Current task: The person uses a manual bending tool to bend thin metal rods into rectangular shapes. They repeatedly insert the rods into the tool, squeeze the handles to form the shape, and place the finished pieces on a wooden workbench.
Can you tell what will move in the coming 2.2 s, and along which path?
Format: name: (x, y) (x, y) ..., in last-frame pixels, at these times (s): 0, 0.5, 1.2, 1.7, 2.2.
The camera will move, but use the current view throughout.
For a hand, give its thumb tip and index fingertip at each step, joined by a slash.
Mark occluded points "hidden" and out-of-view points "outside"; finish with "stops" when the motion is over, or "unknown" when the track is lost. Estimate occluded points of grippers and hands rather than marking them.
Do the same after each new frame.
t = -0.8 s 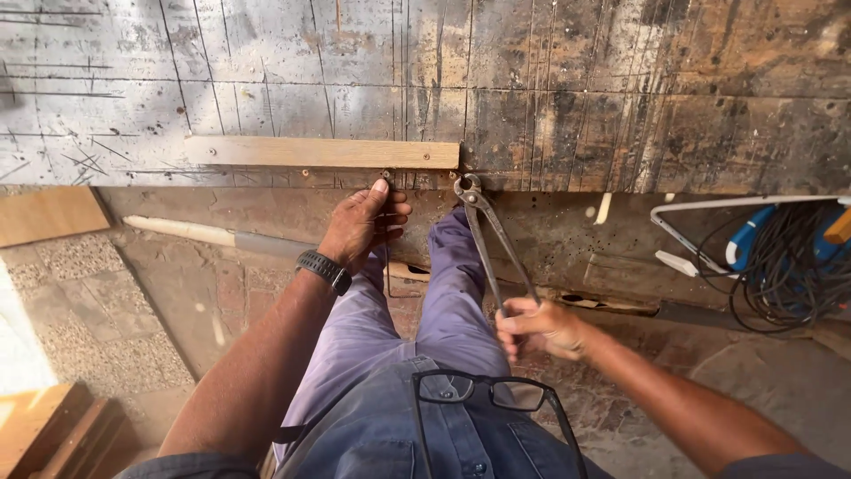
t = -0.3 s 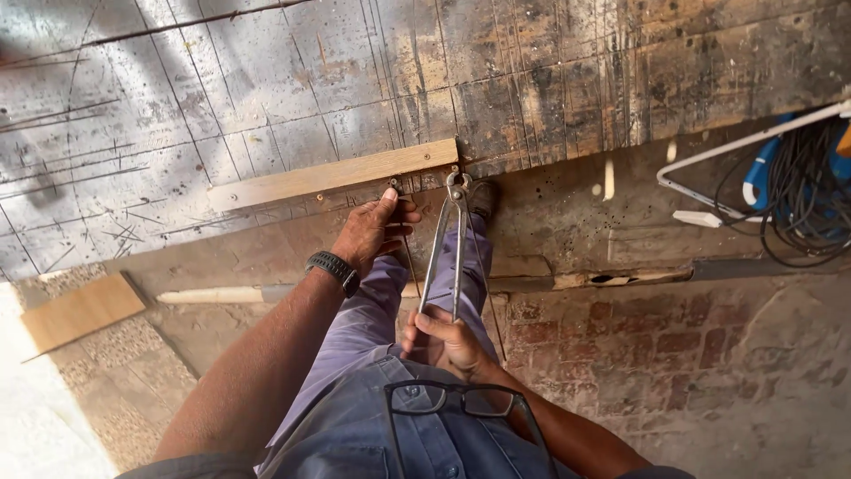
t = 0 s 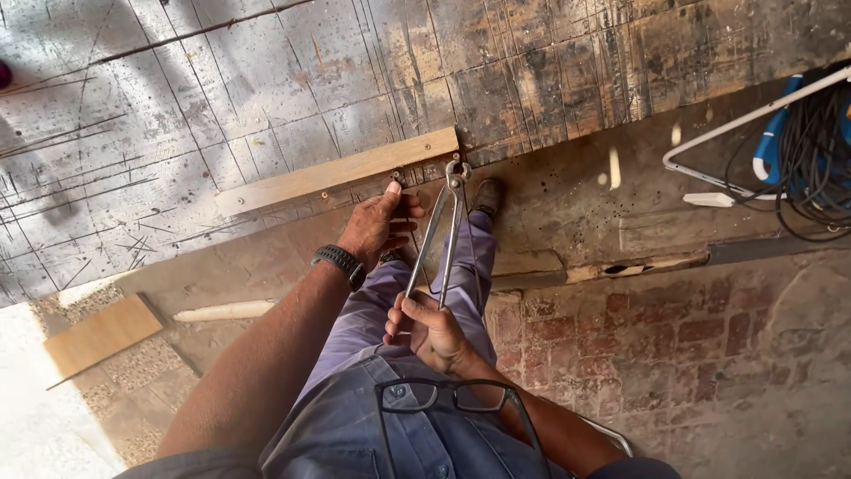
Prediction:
long-handled metal pincers: (439, 234) (454, 244) (518, 227) (535, 241) (546, 167)
thin bent metal rod: (443, 239) (441, 237) (445, 235) (447, 236) (426, 223)
left hand: (397, 182)/(419, 200) (395, 181)/(414, 208) (398, 183)/(417, 209) (404, 191)/(420, 206) (342, 197)/(354, 194)
right hand: (402, 299)/(396, 305) (449, 307)/(426, 300) (497, 291)/(504, 285) (494, 301)/(498, 296) (535, 262)/(536, 259)

